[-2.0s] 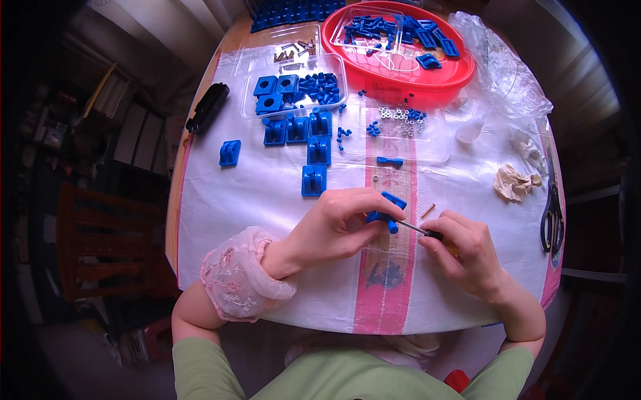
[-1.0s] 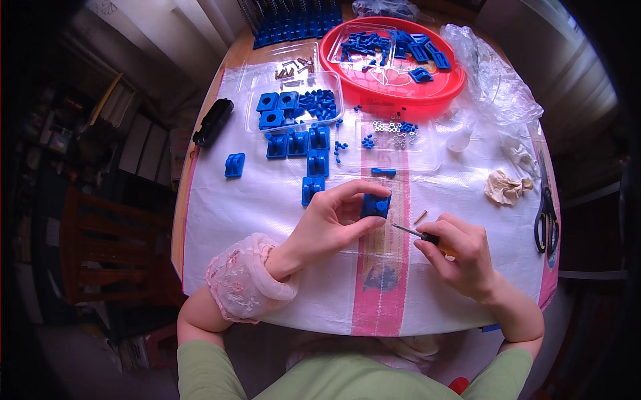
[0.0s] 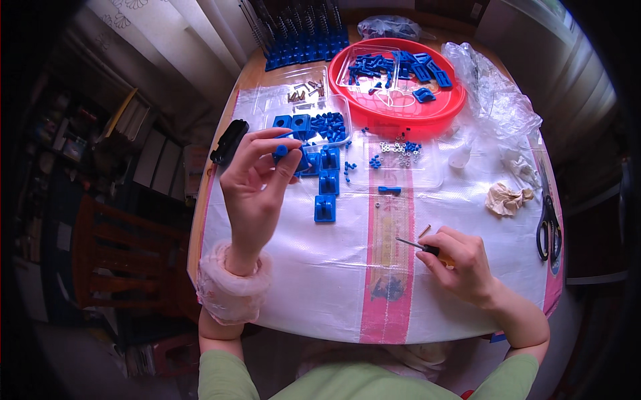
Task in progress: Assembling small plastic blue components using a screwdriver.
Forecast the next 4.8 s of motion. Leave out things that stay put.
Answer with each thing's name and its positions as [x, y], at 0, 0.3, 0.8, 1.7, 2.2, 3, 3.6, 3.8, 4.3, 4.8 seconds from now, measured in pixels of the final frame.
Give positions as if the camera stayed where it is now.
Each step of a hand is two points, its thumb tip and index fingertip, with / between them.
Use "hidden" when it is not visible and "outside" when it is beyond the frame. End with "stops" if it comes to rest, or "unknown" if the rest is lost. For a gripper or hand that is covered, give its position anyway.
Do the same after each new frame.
yellow-handled screwdriver: [432, 250] [430, 249] [430, 250] [428, 251] [436, 238] [443, 235] [444, 228] [441, 229] stops
blue plastic bracket assembly: [288, 153] [290, 174] [303, 186] stops
blue plastic bracket base: [250, 183] [250, 183] [250, 183] [244, 182] [359, 218] [382, 231] stops
small blue plastic lever: [390, 190] [390, 190] [390, 190] [390, 190] [390, 190] [390, 190] [395, 192] [374, 211] [375, 217] [376, 224]
left hand: [300, 158]/[299, 145] [301, 169]/[297, 162] [307, 186]/[301, 180] [248, 181]/[240, 173] [346, 227]/[356, 208] [370, 206]/[377, 196] [381, 202]/[388, 191] [375, 221]/[384, 200] [375, 230]/[385, 216] [373, 232]/[388, 221]
right hand: [420, 253]/[426, 245] [419, 254]/[425, 245] [419, 255]/[424, 246] [417, 255]/[423, 246] [424, 243]/[430, 236] [429, 236]/[434, 229] [430, 231]/[434, 224] [429, 232]/[433, 225] [427, 236]/[432, 229] [426, 237]/[430, 230]

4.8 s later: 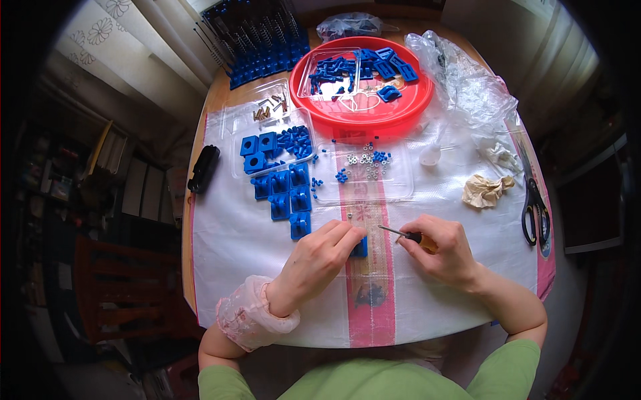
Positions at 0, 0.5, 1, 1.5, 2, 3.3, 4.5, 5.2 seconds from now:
yellow-handled screwdriver: [415, 237] [420, 226] [429, 220] [436, 224] stops
blue plastic bracket base: [359, 245] [362, 248] [362, 244] [378, 260] [379, 262] [372, 258] [373, 258] [363, 243]
small blue plastic lever: [351, 236] [353, 241] hidden hidden hidden [386, 256] [386, 263] [355, 225]
left hand: [350, 243]/[362, 232] [356, 249]/[359, 225] [360, 262]/[355, 231] [376, 277]/[382, 252] [372, 273]/[383, 261] [375, 266]/[382, 246] [377, 269]/[382, 257] [351, 226]/[370, 226]
right hand: [403, 242]/[406, 234] [416, 230]/[418, 219] [427, 222]/[428, 213] [389, 273]/[388, 253] [388, 277]/[383, 263] [394, 263]/[393, 253] [389, 273]/[390, 258] [416, 239]/[413, 235]

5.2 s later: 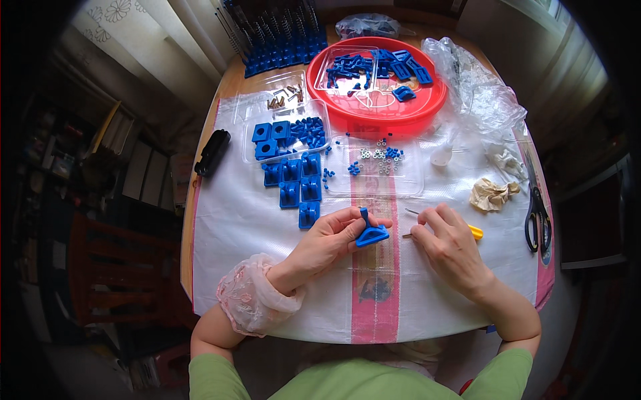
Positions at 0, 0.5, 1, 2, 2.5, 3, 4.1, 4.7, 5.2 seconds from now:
blue plastic bracket base: [372, 236] [373, 238] [387, 250] [385, 242] [386, 245] [385, 244] [386, 249] stops
small blue plastic lever: [365, 217] [368, 219] [387, 242] [387, 245] stops
brass screw: [409, 236] [401, 244] [397, 257] [397, 248] [398, 249] [397, 251] stops
left hand: [361, 218]/[379, 220] [363, 223]/[378, 225] [382, 249]/[390, 242] [379, 252]/[388, 241] [382, 254]/[388, 244] [380, 254]/[387, 244] [378, 257]/[383, 245] stops
right hand: [423, 237]/[421, 232] [411, 250]/[414, 246] [404, 267]/[409, 263] [402, 253]/[407, 247] [401, 254]/[404, 249] [401, 256]/[402, 248] [400, 258]/[404, 252] stops

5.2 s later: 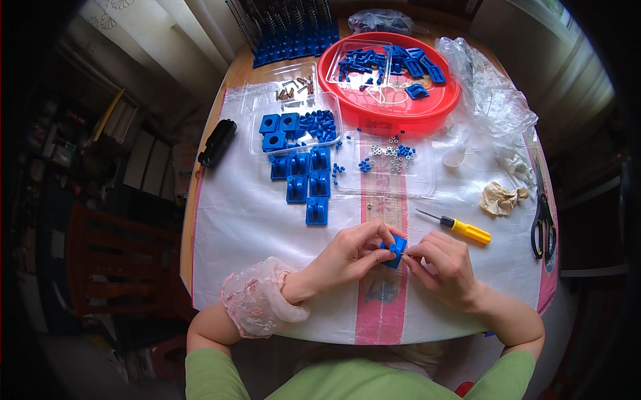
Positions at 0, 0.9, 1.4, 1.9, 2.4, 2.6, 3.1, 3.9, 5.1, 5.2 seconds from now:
small blue plastic lever: [393, 248] [383, 233] [379, 229] [381, 229] [382, 230] [380, 226] [386, 232] [394, 244] [395, 244] [388, 236]
left hand: [387, 255]/[391, 249] [385, 241]/[386, 234] [375, 231]/[390, 232] [378, 232]/[390, 233] [379, 233]/[388, 233] [377, 231]/[387, 232] [384, 237]/[391, 238] [388, 250]/[398, 245] [391, 258]/[397, 242] [388, 248]/[395, 236]

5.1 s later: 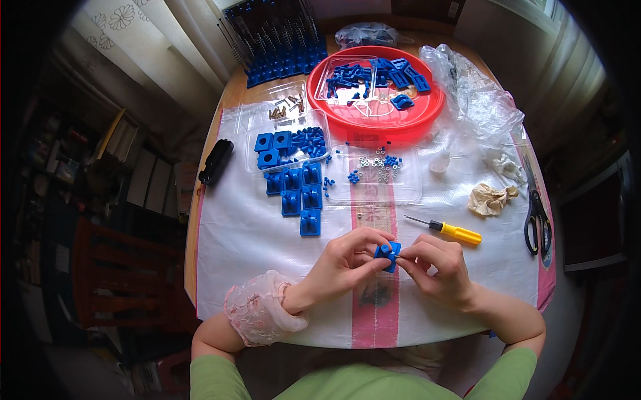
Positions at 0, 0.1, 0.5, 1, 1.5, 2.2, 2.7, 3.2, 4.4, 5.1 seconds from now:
blue plastic bracket base: [388, 256] [385, 250] [378, 246] [378, 248] [387, 256] [390, 265] [388, 270] [385, 273] [390, 268] [392, 269]
small blue plastic lever: [386, 250] [378, 242] [368, 229] [370, 230] [379, 240] [397, 259] [402, 263] [399, 268] [403, 264] [406, 264]
small metal nut: [360, 216] [360, 216] [360, 216] [360, 216] [360, 216] [360, 216] [360, 216] hidden [388, 255] hidden
left hand: [383, 263]/[388, 248] [379, 254]/[386, 242] [368, 235]/[384, 229] [368, 235]/[381, 234] [378, 250]/[386, 243] [383, 269]/[392, 253] [382, 272]/[393, 244] [349, 223]/[358, 210] [379, 258]/[384, 250] [379, 265]/[388, 257]
right hand: [400, 262]/[405, 259] [402, 263]/[408, 261] [402, 265]/[408, 264] [401, 265]/[407, 264] [401, 264]/[407, 264] [393, 281]/[406, 270] [391, 284]/[394, 260] [390, 288]/[392, 265] [392, 282]/[397, 261] [392, 281]/[398, 262]

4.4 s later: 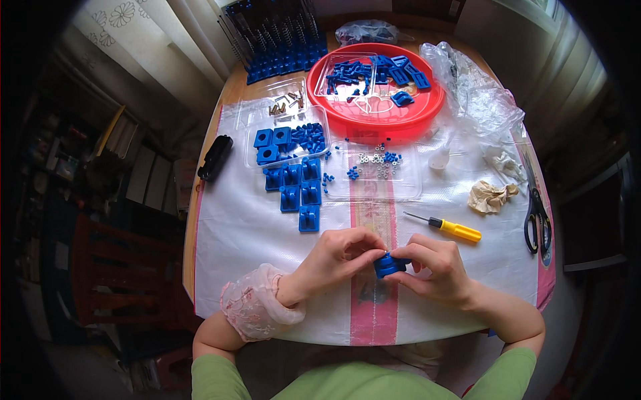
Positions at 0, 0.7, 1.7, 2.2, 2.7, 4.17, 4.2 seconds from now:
left hand: [378, 254]/[383, 247] [378, 261]/[387, 253] [380, 265]/[390, 255] [383, 267]/[392, 253] [382, 266]/[391, 251] stops

